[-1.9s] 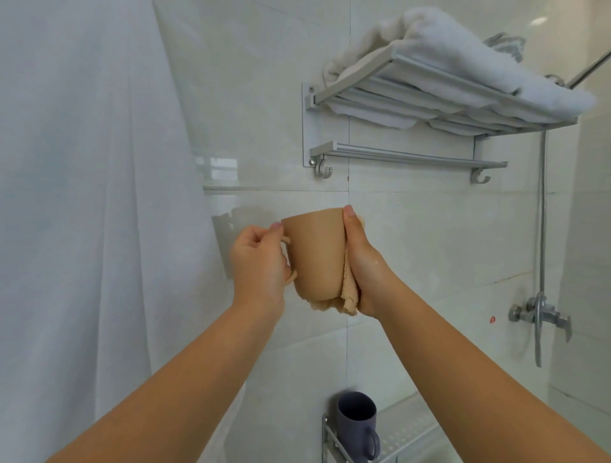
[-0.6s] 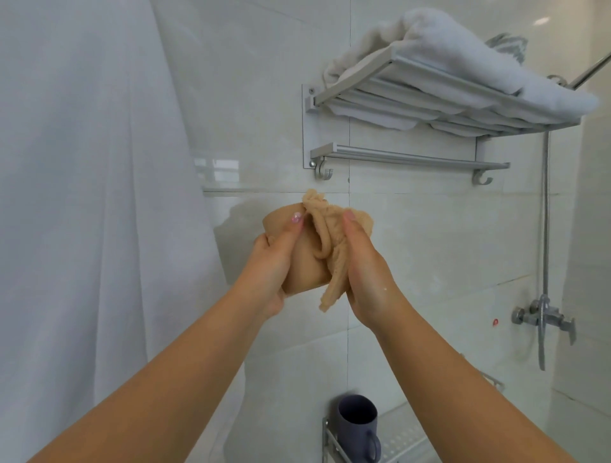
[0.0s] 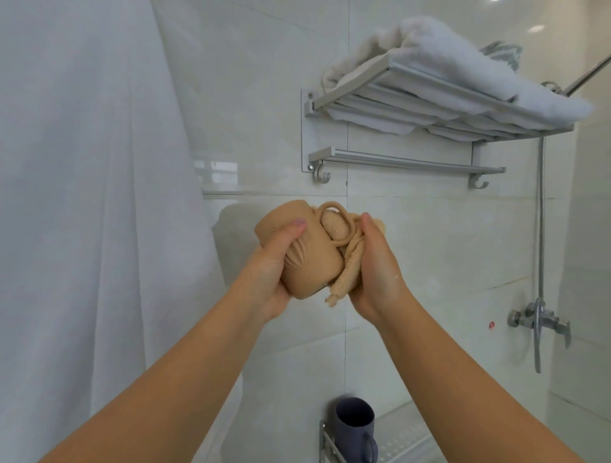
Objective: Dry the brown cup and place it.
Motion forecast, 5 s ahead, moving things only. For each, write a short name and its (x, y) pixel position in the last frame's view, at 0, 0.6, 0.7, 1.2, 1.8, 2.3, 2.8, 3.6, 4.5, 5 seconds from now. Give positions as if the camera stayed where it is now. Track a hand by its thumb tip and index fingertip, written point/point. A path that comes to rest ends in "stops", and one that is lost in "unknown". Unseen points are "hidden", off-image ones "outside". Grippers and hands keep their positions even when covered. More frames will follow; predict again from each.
brown cup: (300, 249) (284, 243) (279, 239) (276, 227) (301, 230) (292, 235) (305, 273) (286, 244) (299, 263) (308, 281)
beige cloth: (349, 256) (330, 245) (327, 241) (331, 234) (322, 283) (312, 286) (352, 255) (338, 230) (361, 219) (334, 305)
left hand: (309, 225)/(316, 228) (313, 222)/(288, 225) (308, 218)/(288, 223) (300, 203)/(275, 215) (324, 227)/(281, 206) (320, 239)/(274, 209) (340, 265)/(299, 236) (306, 209)/(288, 229) (323, 287)/(299, 229) (319, 309)/(318, 245)
right hand: (364, 215)/(326, 221) (309, 229)/(304, 214) (304, 224)/(292, 219) (317, 208)/(306, 209) (346, 242)/(299, 239) (340, 238)/(302, 246) (343, 215)/(345, 255) (321, 207)/(313, 221) (365, 189)/(355, 202) (296, 291)/(292, 291)

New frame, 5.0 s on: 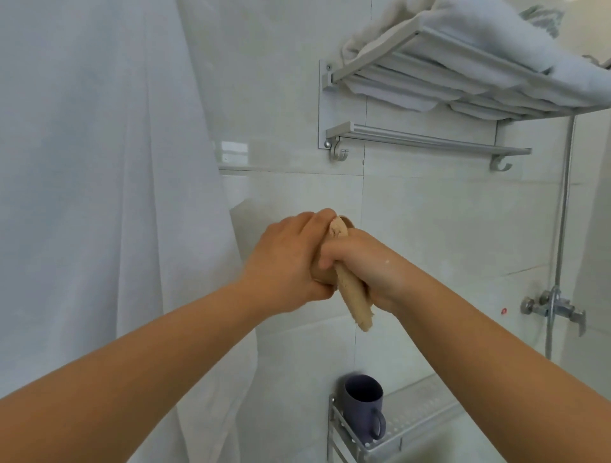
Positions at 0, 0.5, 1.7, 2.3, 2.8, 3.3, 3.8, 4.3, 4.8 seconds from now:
brown cup: (325, 258) (319, 268) (310, 299) (319, 277) (321, 268) (319, 291) (316, 291) (310, 282) (310, 303)
beige cloth: (351, 282) (354, 290) (361, 300) (366, 295) (370, 285) (389, 287) (376, 301) (341, 288) (335, 338)
left hand: (335, 286)/(335, 222) (337, 310)/(338, 252) (329, 326)/(332, 282) (331, 299)/(311, 249) (331, 292)/(312, 249) (312, 296)/(331, 300) (320, 323)/(332, 279) (301, 312)/(320, 241) (303, 314)/(315, 269)
right hand: (314, 266)/(309, 266) (332, 305)/(335, 305) (316, 293)/(320, 303) (328, 265)/(319, 272) (331, 243)/(317, 251) (343, 272)/(326, 286) (345, 304)/(327, 290) (325, 327)/(319, 313) (319, 335)/(310, 323)

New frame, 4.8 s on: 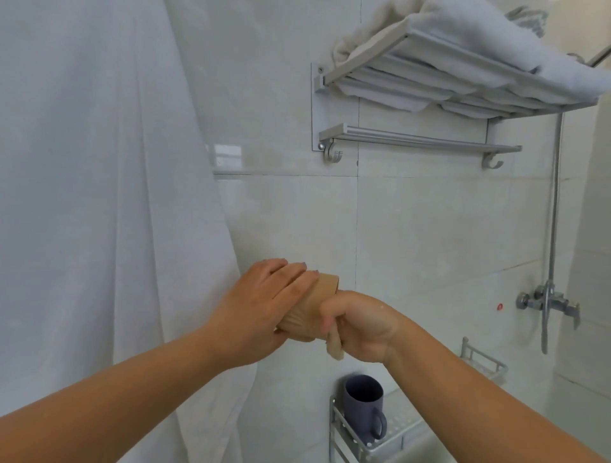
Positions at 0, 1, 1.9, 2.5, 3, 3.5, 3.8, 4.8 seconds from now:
brown cup: (308, 305) (291, 298) (296, 281) (392, 333) (397, 371) (391, 389) stops
beige cloth: (334, 339) (332, 264) (395, 244) (427, 331) (427, 371) (422, 384) (429, 357) (412, 149)
left hand: (302, 316)/(312, 271) (279, 325)/(312, 294) (319, 298)/(300, 266) (415, 343)/(394, 315) (417, 380)/(387, 352) (407, 396)/(377, 365) (398, 374)/(378, 340) (372, 105)/(367, 106)
right hand: (318, 337)/(309, 325) (346, 331)/(335, 325) (411, 230)/(393, 241) (422, 318)/(411, 311) (420, 359)/(410, 349) (414, 372)/(405, 366) (427, 338)/(420, 342) (419, 125)/(422, 125)

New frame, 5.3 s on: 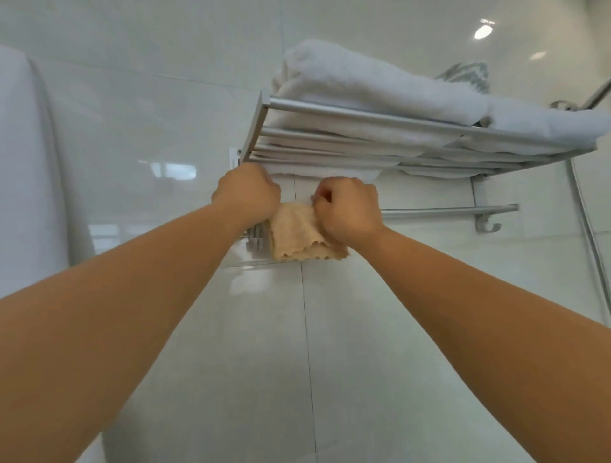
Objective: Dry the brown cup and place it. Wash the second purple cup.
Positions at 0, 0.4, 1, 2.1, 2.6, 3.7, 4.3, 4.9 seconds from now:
beige cloth: (304, 232) (302, 230) (262, 246) hidden hidden hidden hidden hidden
left hand: (269, 186)/(269, 195) (294, 198)/(278, 224) (98, 319)/(100, 324) unknown
right hand: (318, 188)/(317, 200) (309, 192)/(314, 224) (203, 318)/(194, 341) unknown

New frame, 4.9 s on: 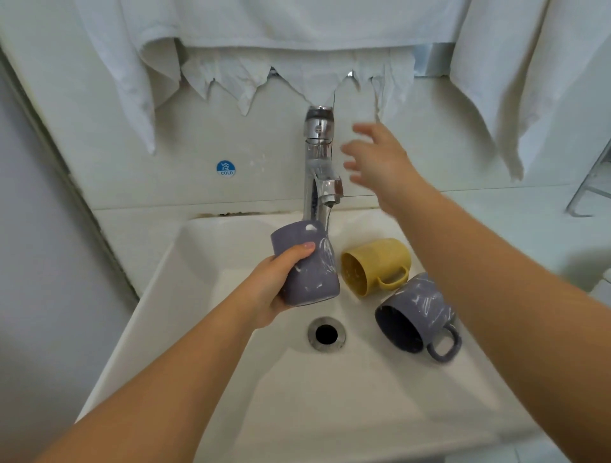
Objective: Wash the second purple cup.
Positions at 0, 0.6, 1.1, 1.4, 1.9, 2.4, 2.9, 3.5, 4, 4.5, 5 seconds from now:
purple cup: (305, 263) (317, 257) (320, 263) (319, 263) (323, 265) (321, 264) (323, 264) (323, 259) (324, 260) (323, 250) (319, 245)
left hand: (315, 246)/(318, 251) (319, 234)/(330, 245) (324, 240)/(329, 248) (324, 241)/(329, 252) (328, 243)/(335, 255) (317, 233)/(329, 253) (305, 226)/(319, 249) (307, 223)/(326, 238) (312, 227)/(315, 236) (312, 241)/(317, 236) (309, 231)/(314, 241)
right hand: (341, 145)/(350, 125) (316, 218)/(318, 225) (312, 219)/(315, 230) (311, 225)/(313, 233) (325, 211)/(315, 231) (313, 222)/(311, 233) (305, 228)/(315, 230) (328, 208)/(319, 219) (319, 224)/(307, 215) (315, 219)/(330, 223) (307, 236)/(329, 210)

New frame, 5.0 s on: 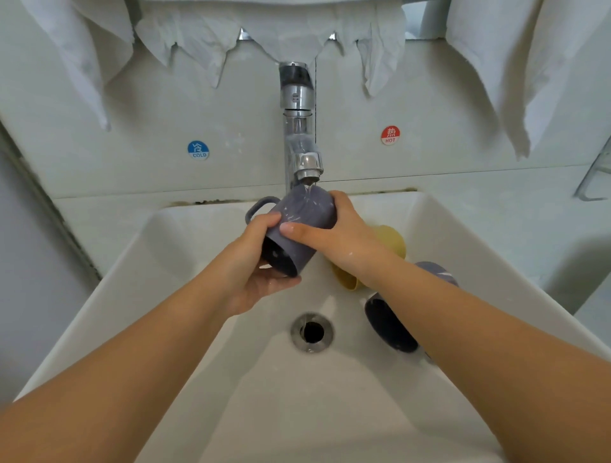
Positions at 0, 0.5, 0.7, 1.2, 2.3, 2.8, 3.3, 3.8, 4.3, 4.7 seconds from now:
purple cup: (298, 229) (298, 233) (295, 235) (293, 238) (274, 230) (273, 233) (281, 229) (273, 227) (291, 244) (292, 243)
left hand: (288, 214)/(295, 226) (295, 224)/(303, 232) (290, 215)/(297, 228) (287, 222)/(296, 232) (259, 210)/(280, 224) (254, 208)/(278, 231) (274, 206)/(286, 230) (260, 205)/(279, 236) (288, 220)/(294, 244) (288, 222)/(290, 239)
right hand: (284, 219)/(311, 192) (305, 199)/(315, 187) (285, 219)/(306, 185) (294, 208)/(306, 209) (297, 197)/(292, 193) (293, 202)/(292, 192) (304, 189)/(298, 189) (283, 212)/(291, 198) (300, 195)/(311, 217) (304, 195)/(303, 205)

